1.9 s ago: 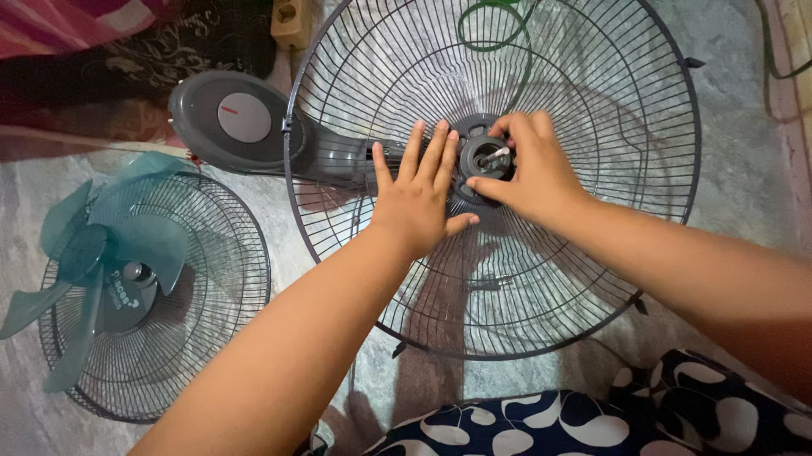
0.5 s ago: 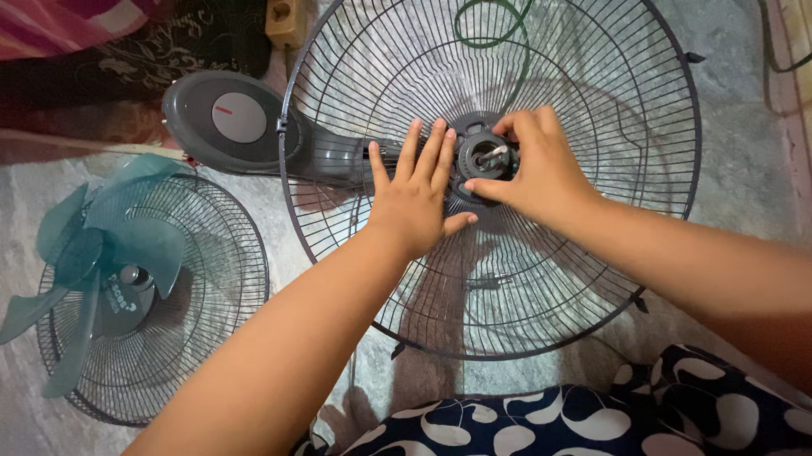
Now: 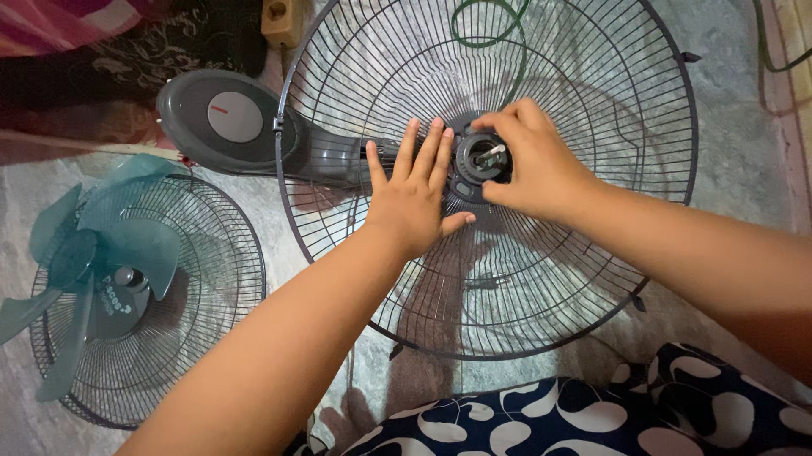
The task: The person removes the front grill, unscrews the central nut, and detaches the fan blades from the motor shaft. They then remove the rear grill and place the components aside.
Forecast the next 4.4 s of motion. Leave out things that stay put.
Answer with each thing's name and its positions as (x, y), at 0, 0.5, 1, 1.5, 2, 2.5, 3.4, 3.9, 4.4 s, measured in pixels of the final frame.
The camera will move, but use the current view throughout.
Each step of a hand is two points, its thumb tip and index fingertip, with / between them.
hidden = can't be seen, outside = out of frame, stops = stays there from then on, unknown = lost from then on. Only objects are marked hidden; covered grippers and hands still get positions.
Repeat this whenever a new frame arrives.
right hand: (486, 188)/(479, 127) (471, 183)/(495, 130) (483, 198)/(488, 125) (487, 188)/(487, 132) (471, 190)/(492, 127) (482, 197)/(478, 121) (477, 190)/(497, 126) (506, 182)/(481, 135) (485, 197)/(493, 122)

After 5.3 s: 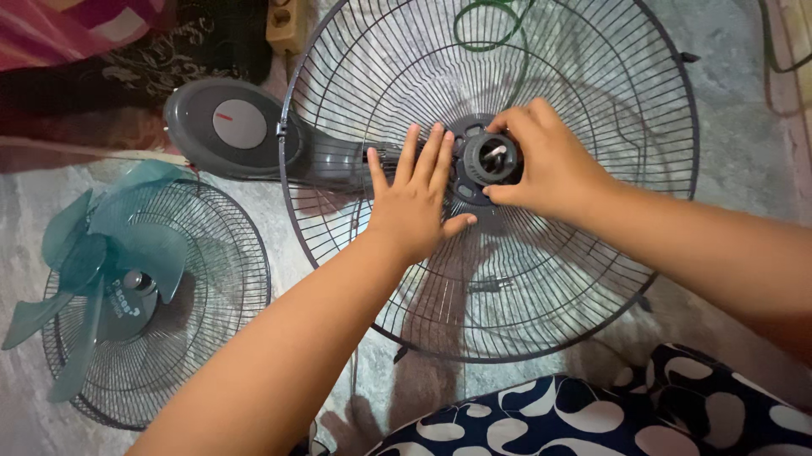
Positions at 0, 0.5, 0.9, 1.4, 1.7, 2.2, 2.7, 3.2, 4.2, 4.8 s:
gray plastic ring nut: (491, 158) (498, 145) (499, 139) (500, 136) (499, 130) (495, 134) (469, 143) (410, 155) (297, 208) (212, 270)
left hand: (473, 223)/(446, 135) (472, 216)/(441, 138) (471, 216)/(439, 137) (476, 188)/(450, 110) (485, 170)/(477, 102) (475, 164)/(475, 104) (451, 174)/(447, 114) (396, 190)/(385, 123) (293, 245)/(267, 179) (208, 304)/(182, 251)
right hand: (493, 197)/(494, 136) (492, 183)/(508, 119) (493, 178)/(511, 112) (494, 173)/(511, 108) (492, 168)/(511, 101) (487, 172)/(503, 104) (464, 184)/(474, 111) (410, 198)/(415, 123) (300, 250)/(284, 179) (227, 308)/(190, 248)

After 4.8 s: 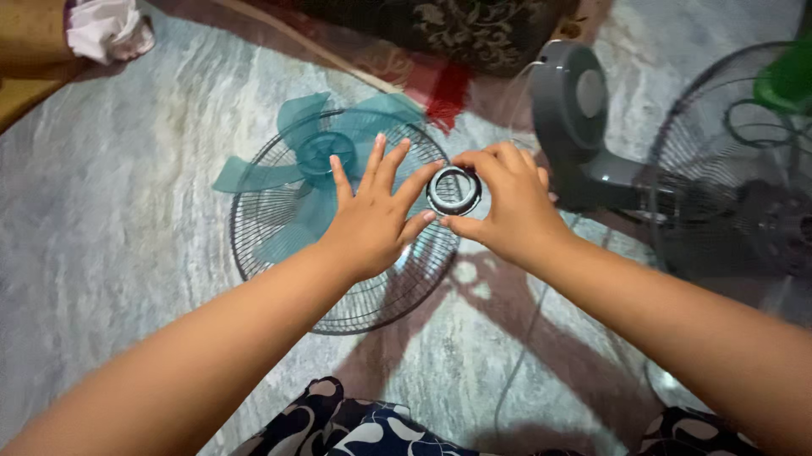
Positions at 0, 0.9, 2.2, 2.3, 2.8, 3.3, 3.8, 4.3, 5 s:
gray plastic ring nut: (453, 190) (362, 206) (368, 209) (369, 208) (370, 208) (352, 216) stops
left hand: (431, 216)/(437, 165) (365, 249)/(357, 200) (373, 235)/(366, 201) (373, 238)/(369, 200) (373, 238)/(371, 197) (375, 235)/(377, 192) (386, 220)/(374, 153) (411, 211)/(398, 142) (507, 195)/(502, 116)
right hand: (450, 225)/(456, 165) (375, 245)/(372, 193) (382, 245)/(380, 199) (382, 244)/(380, 199) (382, 244)/(383, 196) (384, 235)/(386, 193) (401, 215)/(409, 161) (418, 217)/(431, 156) (508, 204)/(539, 130)

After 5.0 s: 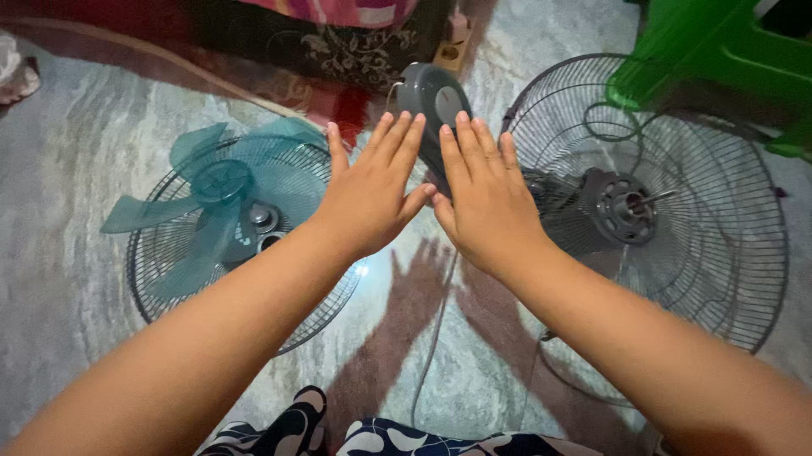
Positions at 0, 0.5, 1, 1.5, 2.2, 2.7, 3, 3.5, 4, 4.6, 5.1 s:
rear wire fan grill with open hub: (628, 210) (628, 210) (628, 210) (628, 210) (628, 210) (608, 198) (608, 197) (612, 196) stops
left hand: (431, 190)/(415, 120) (481, 171)/(476, 101) (501, 173)/(503, 106) (520, 169)/(523, 109) (480, 132)/(469, 82) (468, 116)/(457, 107) (472, 121)/(461, 122) (476, 117)/(466, 120) (475, 115)/(465, 120) (476, 112)/(463, 117) (476, 106)/(462, 111)
right hand: (433, 198)/(447, 129) (522, 191)/(542, 123) (619, 205)/(645, 142) (694, 240)/(730, 190) (771, 247)/(811, 227) (740, 249)/(757, 258) (741, 250)/(748, 263) (741, 253)/(753, 257) (746, 251)/(760, 257) (746, 249)/(758, 255) (753, 245)/(768, 249)

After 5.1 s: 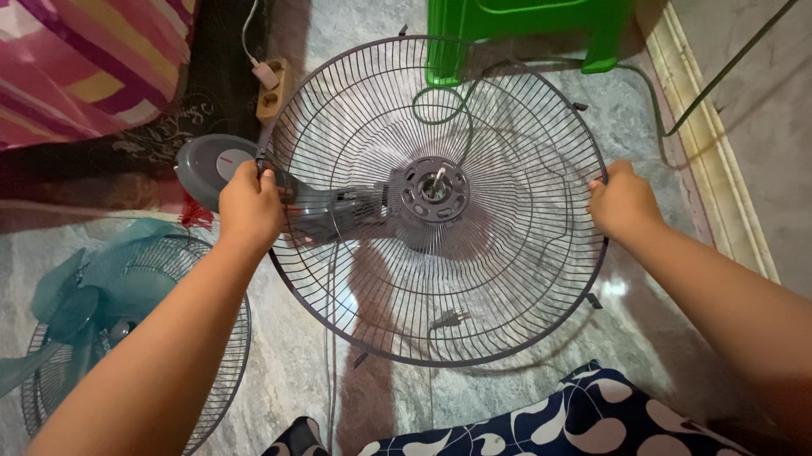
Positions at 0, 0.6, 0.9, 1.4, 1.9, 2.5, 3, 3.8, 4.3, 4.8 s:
rear wire fan grill with open hub: (434, 190) (438, 183) (436, 177) (420, 163) (377, 166) (299, 195) (239, 223) (169, 279) (96, 327) outside
left hand: (268, 170)/(265, 176) (264, 163)/(260, 173) (257, 160)/(255, 169) (227, 146)/(215, 143) (178, 180)/(178, 183) (80, 235)/(83, 237) (7, 294)/(7, 299) outside outside outside
right hand: (594, 182)/(611, 179) (608, 170)/(625, 167) (613, 161)/(629, 162) (607, 132)/(622, 129) (559, 123)/(571, 124) (464, 125)/(475, 125) (392, 134)/(405, 130) (308, 173)/(322, 165) (227, 202)/(239, 191) (108, 286)/(123, 271)

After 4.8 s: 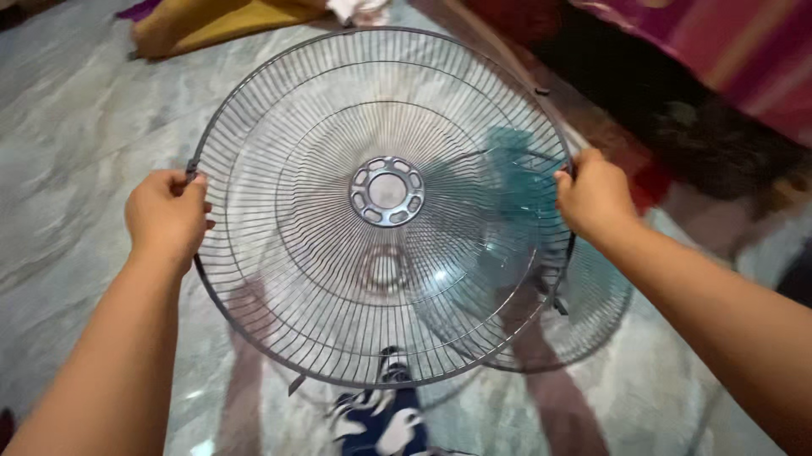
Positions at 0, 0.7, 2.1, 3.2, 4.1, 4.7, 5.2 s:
rear wire fan grill with open hub: (387, 191) (261, 210) (246, 216) (238, 221) (247, 210) (332, 166) (374, 141)
left hand: (203, 177)/(199, 184) (104, 269)/(102, 274) (122, 297)/(118, 304) (123, 312)/(107, 319) (126, 291)/(128, 288) (178, 218)/(182, 215) (184, 166)/(188, 160)
right hand: (559, 174)/(573, 173) (379, 142)/(392, 139) (341, 136)/(349, 130) (329, 138)/(353, 137) (351, 131)/(370, 134) (486, 103)/(504, 118) (566, 105)/(585, 121)

